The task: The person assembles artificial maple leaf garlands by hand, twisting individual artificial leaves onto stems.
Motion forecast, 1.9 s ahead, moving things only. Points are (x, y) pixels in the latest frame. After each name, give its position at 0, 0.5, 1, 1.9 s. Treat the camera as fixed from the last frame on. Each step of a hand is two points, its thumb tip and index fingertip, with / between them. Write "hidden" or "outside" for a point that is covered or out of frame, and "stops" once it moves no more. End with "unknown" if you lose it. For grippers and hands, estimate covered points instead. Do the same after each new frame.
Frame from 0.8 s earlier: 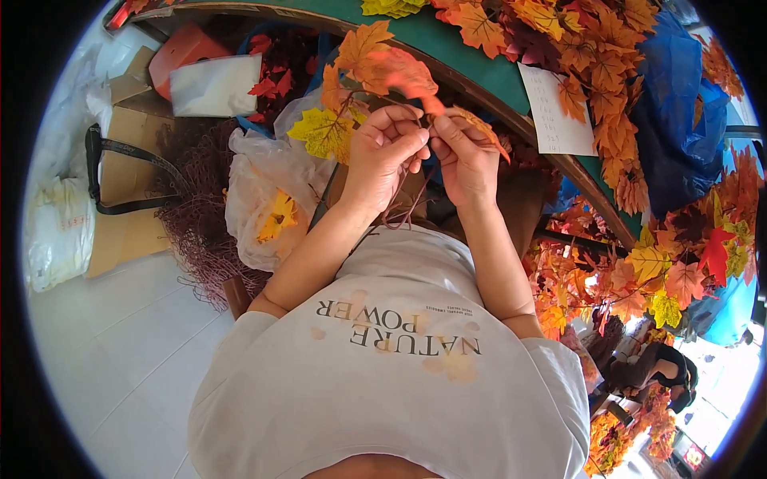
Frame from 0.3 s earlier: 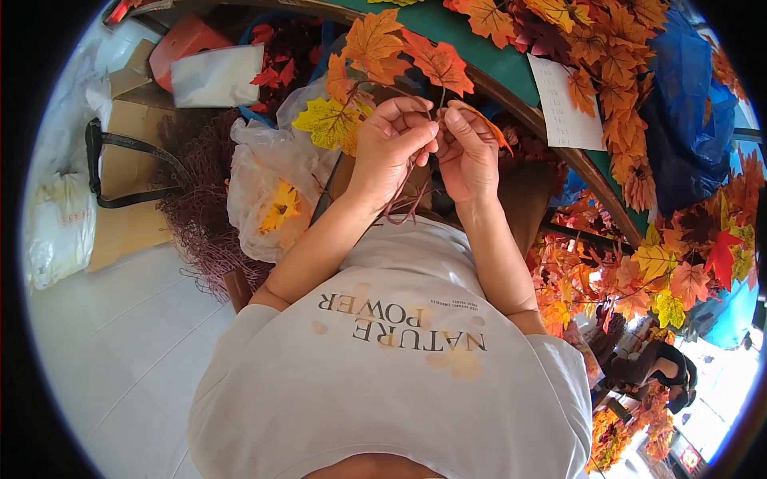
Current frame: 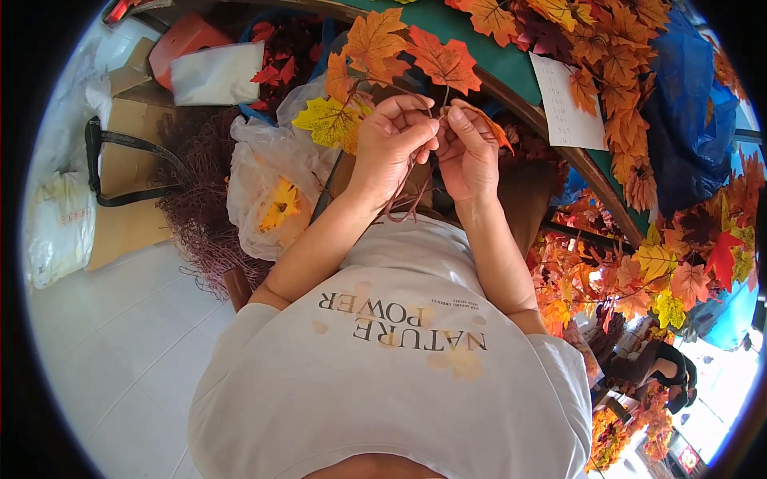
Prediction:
maple leaf garland with brown stem: (363, 89) (364, 90) (365, 89) (296, 98)
red-orange two-leaf maple sprig: (451, 85) (450, 88) (451, 90) (385, 58)
left hand: (434, 122)/(429, 104) (433, 123)/(430, 106) (434, 123)/(433, 105) (387, 87)/(378, 81)
right hand: (456, 111)/(452, 102) (456, 112)/(454, 103) (452, 116)/(453, 105) (396, 173)/(406, 146)

